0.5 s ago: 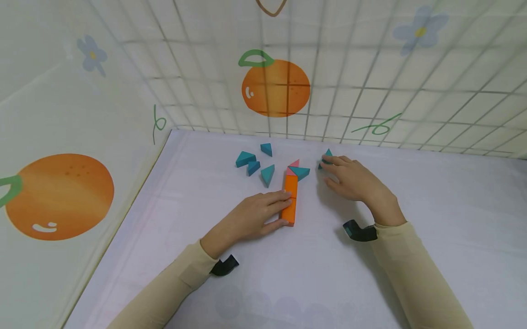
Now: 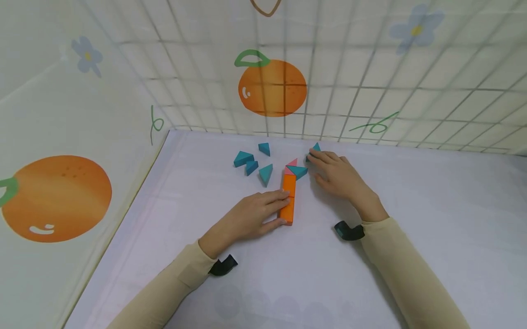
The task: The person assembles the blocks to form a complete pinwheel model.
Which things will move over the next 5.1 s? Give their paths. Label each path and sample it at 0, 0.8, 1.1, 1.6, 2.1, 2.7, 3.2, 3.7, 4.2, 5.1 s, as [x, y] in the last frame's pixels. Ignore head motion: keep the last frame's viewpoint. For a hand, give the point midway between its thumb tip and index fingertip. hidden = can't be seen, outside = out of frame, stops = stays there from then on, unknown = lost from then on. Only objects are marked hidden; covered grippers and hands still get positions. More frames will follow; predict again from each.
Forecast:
large teal triangular block: [314, 152] [312, 151] [311, 152] [302, 151] [297, 152] [295, 151] [292, 152] stops
right hand: [310, 166] [308, 163] [313, 159] [303, 159] [297, 160] [294, 161] [292, 163] [287, 166] stops

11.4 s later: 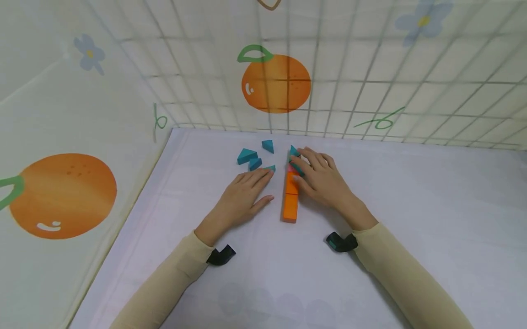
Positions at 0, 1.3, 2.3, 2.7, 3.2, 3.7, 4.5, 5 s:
small blue triangular block: [268, 145] [268, 145] [270, 147] [273, 148] [280, 155] [283, 159] stops
large teal triangular block: [269, 170] [245, 176] [244, 181] stops
left hand: [271, 185] [250, 168] [269, 149] [270, 150] [276, 155] [280, 159] stops
right hand: [291, 168] [286, 198] stops

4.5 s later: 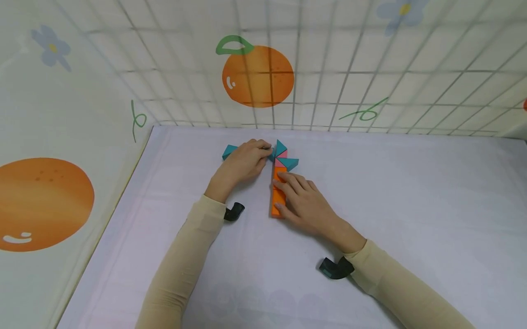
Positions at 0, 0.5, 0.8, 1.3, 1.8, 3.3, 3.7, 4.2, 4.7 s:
left hand: [268, 155] [268, 155] [268, 154] [268, 154] [269, 154] [270, 154] [270, 154] [235, 140] [229, 149]

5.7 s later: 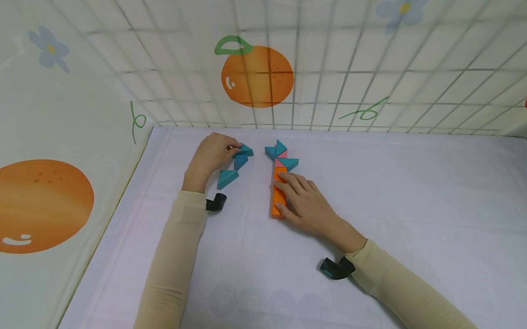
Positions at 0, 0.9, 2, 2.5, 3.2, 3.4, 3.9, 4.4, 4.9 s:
large teal triangular block: [244, 151] [257, 155] [263, 156] [261, 156] [262, 156] stops
left hand: [239, 150] [252, 154] [257, 154] [247, 157] [252, 156] [255, 158] stops

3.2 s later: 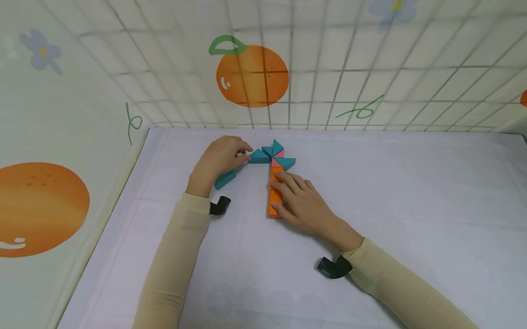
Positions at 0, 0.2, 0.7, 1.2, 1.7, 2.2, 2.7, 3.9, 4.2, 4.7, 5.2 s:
left hand: [248, 156] [252, 158] [253, 157] [255, 156] [256, 156] [257, 155] [257, 155] [257, 155] [249, 150] [226, 150] [231, 157]

